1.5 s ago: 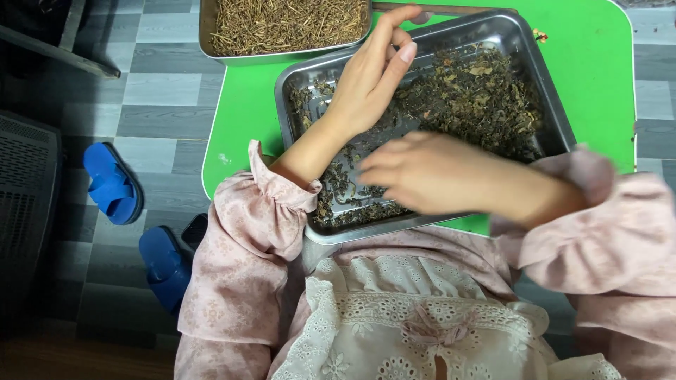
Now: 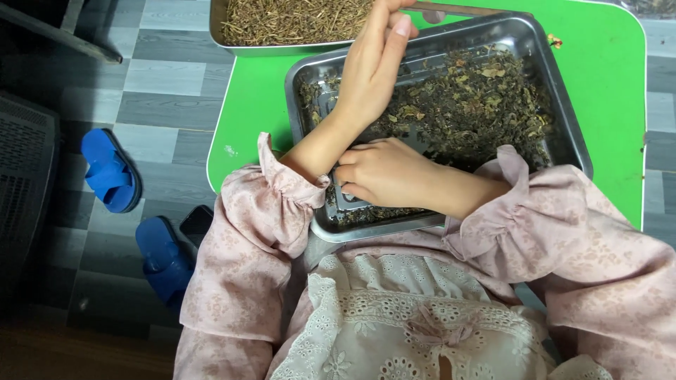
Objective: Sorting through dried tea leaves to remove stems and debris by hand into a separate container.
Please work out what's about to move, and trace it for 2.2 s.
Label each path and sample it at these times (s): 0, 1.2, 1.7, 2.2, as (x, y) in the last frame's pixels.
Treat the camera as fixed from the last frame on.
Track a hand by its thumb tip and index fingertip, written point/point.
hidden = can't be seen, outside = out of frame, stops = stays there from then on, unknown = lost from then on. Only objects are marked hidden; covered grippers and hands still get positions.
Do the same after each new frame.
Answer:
left hand: (401, 24)/(413, 4) (438, 73)/(438, 73) (434, 69)/(433, 76) (436, 70)/(426, 82)
right hand: (344, 188)/(348, 182) (442, 64)/(445, 65) (443, 71)/(433, 50) (442, 71)/(432, 54)

